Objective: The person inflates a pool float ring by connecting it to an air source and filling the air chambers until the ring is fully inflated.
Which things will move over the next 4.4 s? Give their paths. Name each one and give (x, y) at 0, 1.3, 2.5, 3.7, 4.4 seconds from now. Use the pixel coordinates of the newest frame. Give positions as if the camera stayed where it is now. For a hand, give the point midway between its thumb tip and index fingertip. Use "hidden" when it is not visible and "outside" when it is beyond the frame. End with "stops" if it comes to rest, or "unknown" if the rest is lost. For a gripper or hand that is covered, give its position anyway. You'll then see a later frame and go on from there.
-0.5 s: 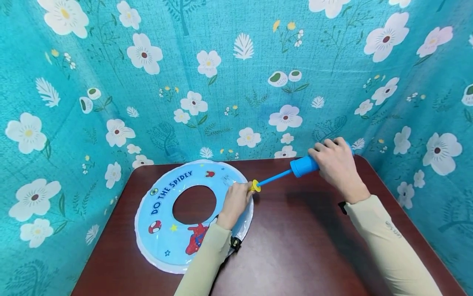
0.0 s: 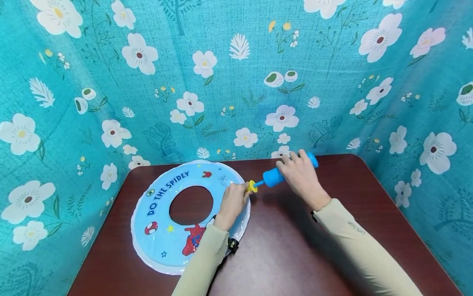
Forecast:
blue hand air pump with yellow nozzle: (279, 175) (302, 164) (280, 174) (283, 168) (275, 175)
right hand: (288, 168) (312, 154) (290, 166) (289, 159) (283, 167)

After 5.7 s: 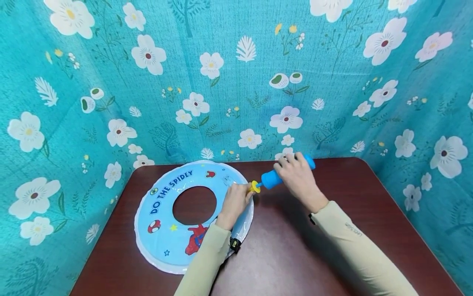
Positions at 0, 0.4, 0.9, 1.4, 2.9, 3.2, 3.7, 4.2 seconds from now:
blue hand air pump with yellow nozzle: (278, 177) (271, 180) (302, 165) (283, 174) (287, 172) (272, 180) (292, 171) (307, 167)
right hand: (285, 168) (278, 174) (312, 157) (290, 165) (296, 164) (280, 173) (302, 164) (317, 162)

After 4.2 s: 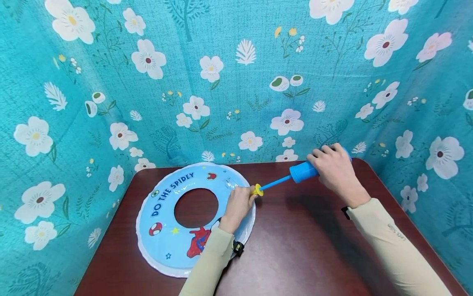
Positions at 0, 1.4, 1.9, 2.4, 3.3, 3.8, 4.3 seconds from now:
blue hand air pump with yellow nozzle: (308, 169) (300, 171) (309, 167) (282, 177) (304, 166) (301, 168) (271, 182)
right hand: (318, 165) (310, 162) (319, 160) (289, 170) (315, 157) (309, 158) (278, 175)

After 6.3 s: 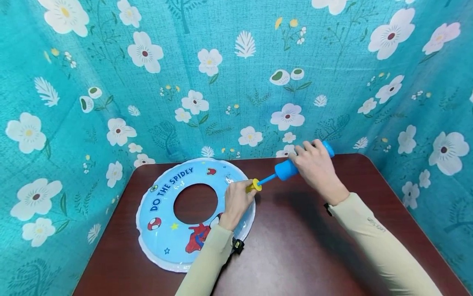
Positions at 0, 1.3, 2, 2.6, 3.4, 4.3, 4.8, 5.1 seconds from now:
blue hand air pump with yellow nozzle: (292, 168) (311, 165) (283, 173) (285, 172) (304, 166) (290, 172) (312, 163) (305, 164)
right hand: (300, 157) (321, 157) (290, 163) (294, 164) (313, 158) (301, 165) (324, 156) (314, 156)

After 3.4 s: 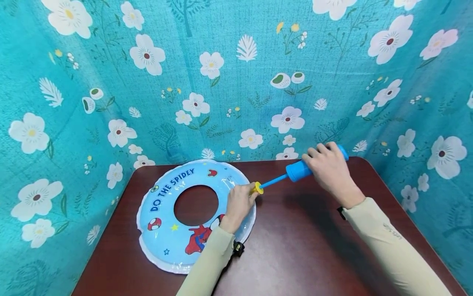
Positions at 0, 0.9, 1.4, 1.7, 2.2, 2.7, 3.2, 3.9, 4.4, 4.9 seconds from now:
blue hand air pump with yellow nozzle: (305, 169) (291, 175) (312, 165) (305, 167) (274, 181) (298, 171) (310, 165) (273, 182) (301, 169) (305, 167)
right hand: (313, 161) (301, 167) (324, 159) (314, 159) (282, 176) (309, 163) (320, 158) (280, 175) (311, 161) (314, 157)

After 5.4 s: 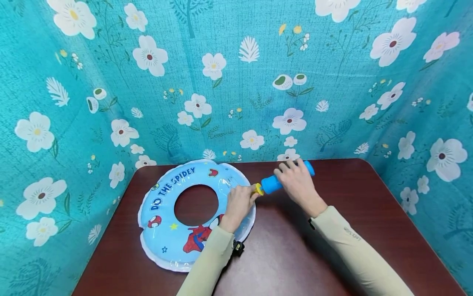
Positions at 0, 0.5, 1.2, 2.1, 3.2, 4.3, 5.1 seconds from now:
blue hand air pump with yellow nozzle: (277, 182) (289, 178) (313, 167) (273, 185) (306, 171) (297, 173) (308, 169)
right hand: (285, 175) (300, 171) (323, 162) (282, 179) (316, 164) (307, 164) (317, 161)

